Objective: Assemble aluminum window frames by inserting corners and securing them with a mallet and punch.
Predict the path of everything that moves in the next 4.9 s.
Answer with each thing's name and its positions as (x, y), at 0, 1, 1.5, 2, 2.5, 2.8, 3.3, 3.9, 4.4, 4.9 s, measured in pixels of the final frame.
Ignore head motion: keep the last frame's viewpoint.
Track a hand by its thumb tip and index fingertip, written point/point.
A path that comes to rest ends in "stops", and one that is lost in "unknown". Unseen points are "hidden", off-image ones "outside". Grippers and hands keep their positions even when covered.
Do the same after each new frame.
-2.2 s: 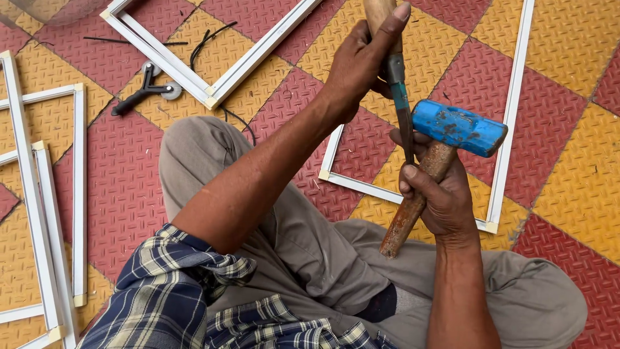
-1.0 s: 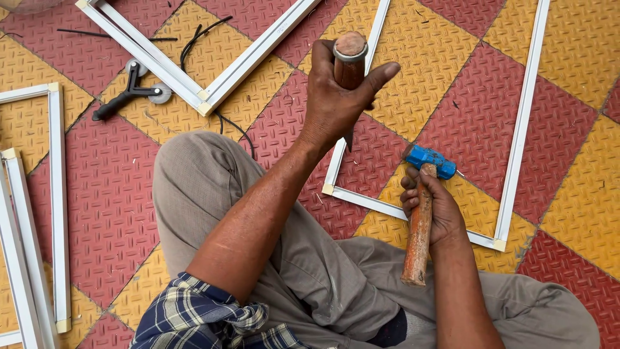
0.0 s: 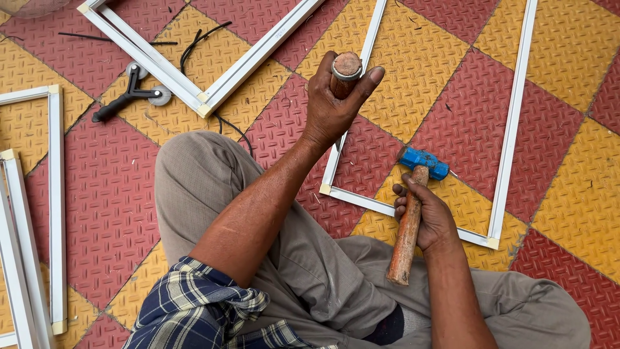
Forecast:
wooden-handled chisel punch: (343, 91) (372, 107) (374, 106) (373, 102) (356, 105) (408, 164) (360, 110) (363, 116) (368, 119) (370, 109)
blue-headed hammer with wooden handle: (414, 204) (512, 135) (456, 121) (400, 233) (375, 239) (371, 245) (382, 232) (410, 220) (466, 143) (406, 244)
left hand: (378, 76)/(354, 77) (405, 106)/(388, 100) (405, 105)/(389, 100) (406, 101)/(389, 94) (401, 100)/(385, 94) (439, 189)/(430, 163) (397, 106)/(380, 105) (399, 113)/(379, 109) (398, 118)/(385, 108) (403, 109)/(378, 105)
right hand: (412, 183)/(404, 177) (491, 132)/(499, 105) (425, 127)/(454, 69) (386, 212)/(389, 194) (357, 228)/(368, 196) (356, 226)/(367, 194) (368, 219)/(375, 195) (398, 204)/(413, 175) (434, 147)/(466, 83) (392, 225)/(403, 197)

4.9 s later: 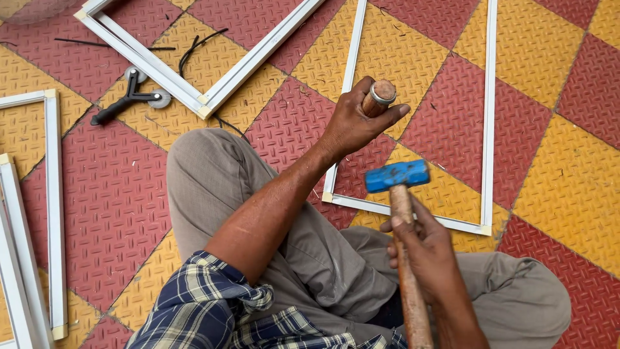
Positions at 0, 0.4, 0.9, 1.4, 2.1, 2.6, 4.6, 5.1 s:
wooden-handled chisel punch: (371, 109) (390, 164) (407, 190) (382, 95) (367, 104) (366, 103) (336, 63) (332, 51)
blue-headed hammer with wooden handle: (407, 238) (381, 254) (385, 266) (480, 245) (563, 234) (563, 226) hidden (324, 160)
left hand: (403, 109)/(379, 106) (425, 184)/(411, 160) (442, 199)/(428, 184) (404, 88)/(391, 65) (382, 79)/(371, 82) (384, 76)/(370, 81) (358, 37)/(346, 42) (365, 25)/(342, 25)
right hand: (394, 219)/(402, 193) (367, 224)/(371, 207) (364, 221)/(360, 216) (470, 226)/(473, 206) (581, 241)/(561, 208) (578, 232)/(560, 201) unknown

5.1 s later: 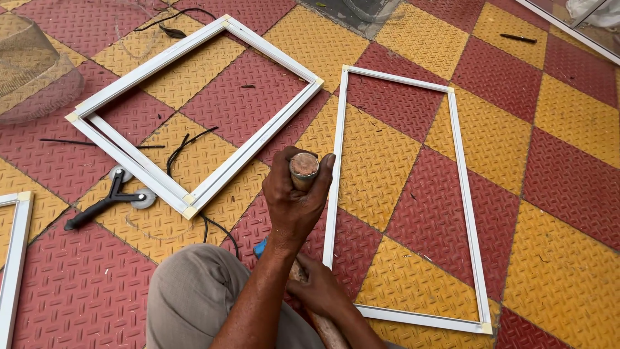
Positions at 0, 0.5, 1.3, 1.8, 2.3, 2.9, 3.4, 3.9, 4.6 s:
wooden-handled chisel punch: (303, 184) (293, 183) (314, 192) (330, 209) (336, 207) (373, 236) (363, 234) (373, 240) (393, 255)
blue-headed hammer with wooden handle: (300, 286) (299, 298) (299, 298) (299, 298) (294, 297) outside outside outside outside
white rectangular aluminum window frame: (403, 184) (412, 182) (496, 266) (459, 265) stops
left hand: (334, 161)/(312, 161) (319, 158)/(304, 163) (338, 171)/(321, 176) (360, 190)/(344, 189) (371, 194)/(349, 190) (418, 236)/(394, 229) (400, 226)/(378, 223) (411, 237)/(390, 228) (428, 256)/(407, 241)
right hand: (290, 282)/(288, 252) (342, 235)/(357, 211) (466, 314)/(469, 293) (338, 297)/(333, 277) (274, 291)/(287, 266) outside/(401, 341) outside/(410, 324) outside/(417, 321) outside/(447, 315)

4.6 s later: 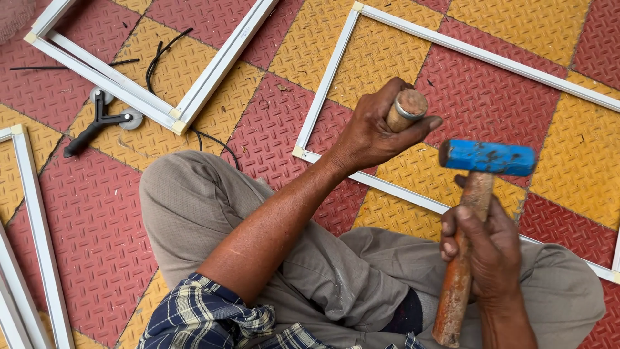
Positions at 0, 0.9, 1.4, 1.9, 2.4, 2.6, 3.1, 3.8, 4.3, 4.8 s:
wooden-handled chisel punch: (394, 123) (390, 129) (360, 110) (352, 103) (350, 102) (357, 107) (376, 122) (370, 122) (324, 104) (328, 94)
blue-headed hammer with wooden handle: (472, 221) (493, 169) (396, 221) (391, 223) (392, 223) (393, 220) (526, 147) (468, 148) (416, 220) (398, 233)
left hand: (433, 117)/(409, 105) (428, 138)/(410, 122) (397, 101)/(375, 102) (390, 83)/(368, 83) (388, 84)/(367, 92) (393, 91)/(370, 94) (413, 117)/(385, 113) (408, 117)/(381, 111) (346, 74)/(334, 77) (350, 72)/(332, 63)
right hand: (459, 210)/(456, 182) (456, 166)/(478, 121) (377, 209)/(387, 183) (374, 212)/(389, 183) (376, 211)/(388, 183) (377, 208)/(388, 183) (509, 150)/(514, 134) (439, 165)/(463, 97) (400, 202)/(407, 175) (381, 212)/(387, 193)

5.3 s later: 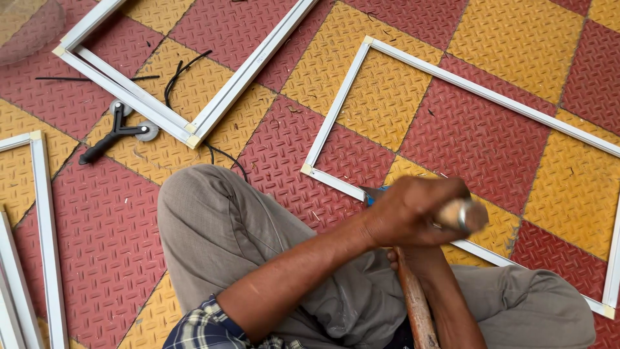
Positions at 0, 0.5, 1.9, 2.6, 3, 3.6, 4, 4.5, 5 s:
wooden-handled chisel punch: (433, 208) (330, 101) (356, 125) (344, 128) (305, 110) (383, 186) (266, 98) (315, 103) (325, 106)
blue-headed hammer with wooden handle: (405, 260) (406, 244) (514, 165) (445, 146) (407, 223) (394, 254) (387, 239) stops
left hand: (470, 231)/(460, 205) (367, 86)/(351, 90) (389, 131)/(374, 121) (379, 130)/(363, 121) (329, 85)/(319, 92) (414, 194)/(406, 173) (270, 45)/(269, 68) (347, 83)/(335, 88) (355, 94)/(339, 96)
right hand: (419, 225)/(413, 222) (395, 225)/(392, 217) (484, 170)/(503, 127) (410, 163)/(433, 97) (388, 206)/(398, 174) (377, 222)/(376, 218) (374, 220)/(374, 210) (374, 221)/(376, 209) (374, 219)/(377, 204)

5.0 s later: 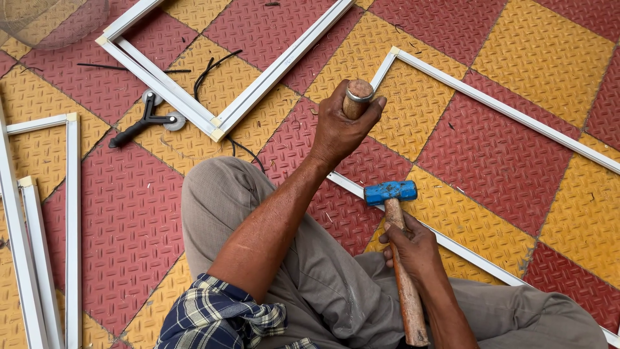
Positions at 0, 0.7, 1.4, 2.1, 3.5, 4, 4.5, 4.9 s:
wooden-handled chisel punch: (352, 111) (356, 118) (296, 109) (418, 203) (348, 126) (336, 119) (345, 120) (350, 120)
blue-headed hammer with wooden handle: (400, 247) (447, 123) (416, 233) (398, 265) (396, 253) (398, 256) (402, 254) (432, 130)
left hand: (382, 101)/(366, 102) (386, 112)/(367, 112) (299, 66)/(294, 77) (443, 229)/(444, 203) (378, 110)/(355, 114) (367, 102)/(344, 109) (373, 109)/(351, 112) (378, 112)/(355, 114)
right hand: (389, 225)/(392, 212) (418, 146)/(442, 83) (397, 213)/(405, 188) (382, 246)/(384, 247) (381, 241)/(388, 220) (382, 242)/(389, 221) (387, 236)/(399, 213) (412, 149)/(447, 83)

